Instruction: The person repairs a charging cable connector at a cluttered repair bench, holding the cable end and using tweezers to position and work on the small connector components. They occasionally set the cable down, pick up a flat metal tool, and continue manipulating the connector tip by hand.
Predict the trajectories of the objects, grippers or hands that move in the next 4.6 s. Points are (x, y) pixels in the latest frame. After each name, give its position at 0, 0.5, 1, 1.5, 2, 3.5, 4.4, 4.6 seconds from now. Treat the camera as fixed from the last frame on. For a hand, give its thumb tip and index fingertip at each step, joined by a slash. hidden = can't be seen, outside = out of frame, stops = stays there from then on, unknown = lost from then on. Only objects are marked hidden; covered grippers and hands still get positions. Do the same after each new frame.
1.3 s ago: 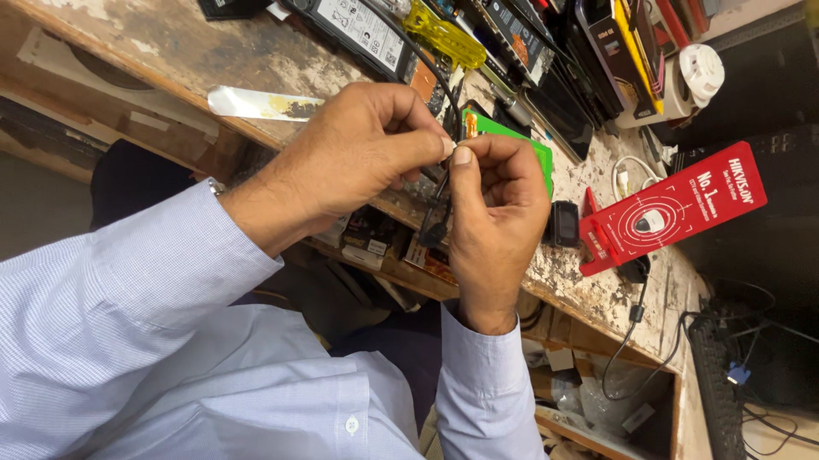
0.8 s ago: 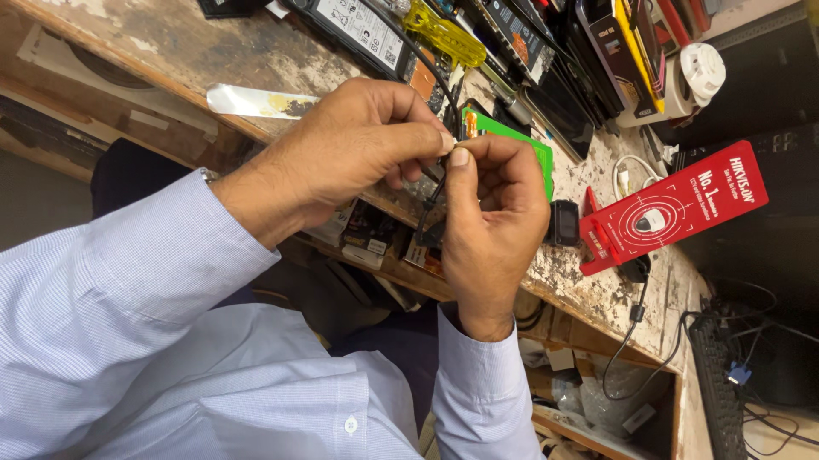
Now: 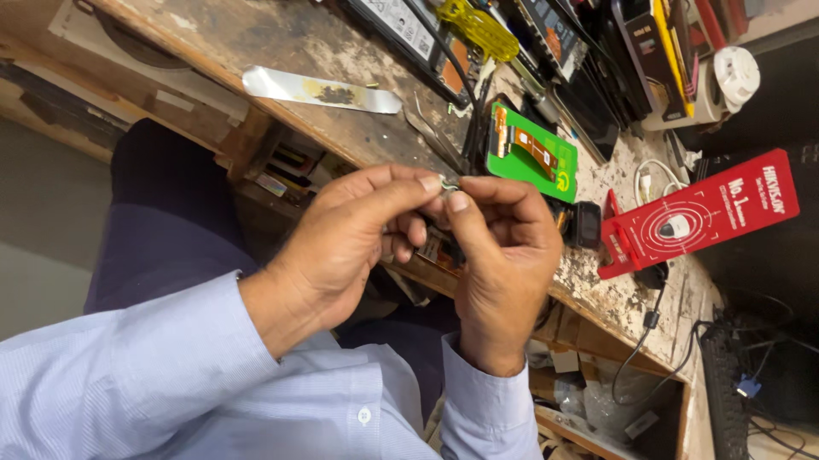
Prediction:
black charging cable with connector: (449, 188) (448, 204) (445, 204) (447, 205) (447, 207) (459, 218) (453, 216) (452, 216)
left hand: (423, 183)/(435, 190) (428, 202)/(441, 211) (423, 205)/(436, 213) (427, 207)/(437, 214) (430, 207)/(439, 217) (436, 212)/(442, 213) stops
right hand: (457, 198)/(471, 186) (458, 204)/(469, 199) (456, 205)/(464, 204) (457, 212)/(464, 207) (454, 217)/(460, 209) (475, 207)/(478, 194) (463, 208)/(496, 200) (464, 207)/(500, 202)

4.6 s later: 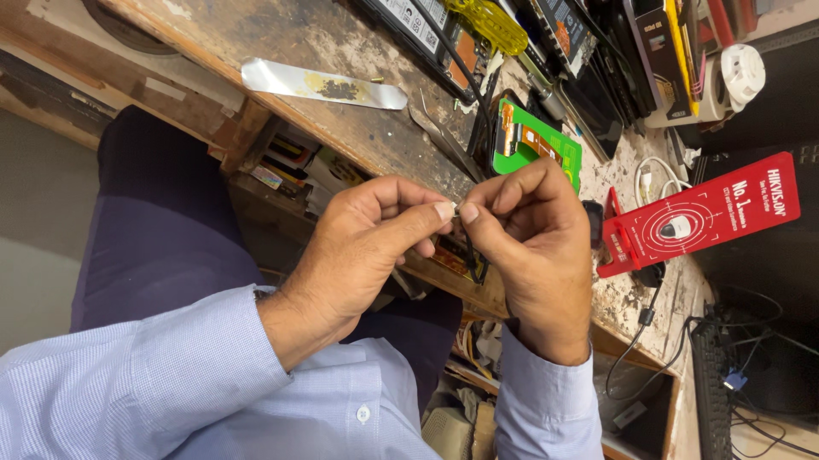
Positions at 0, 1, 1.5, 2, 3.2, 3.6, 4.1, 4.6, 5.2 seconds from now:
black charging cable with connector: (457, 216) (463, 220) (457, 218) (452, 221) (452, 229) (452, 232) stops
left hand: (441, 212)/(448, 214) (444, 212)/(449, 217) (441, 213)/(447, 215) (442, 217)/(444, 219) (441, 227)/(439, 224) (440, 226)/(432, 224) stops
right hand: (469, 208)/(506, 203) (476, 211)/(478, 195) (467, 214)/(467, 210) (460, 217)/(463, 215) (459, 226)/(461, 225) (460, 227)/(456, 221) (457, 229)/(457, 222) (455, 228)/(456, 219) (457, 225)/(492, 217)

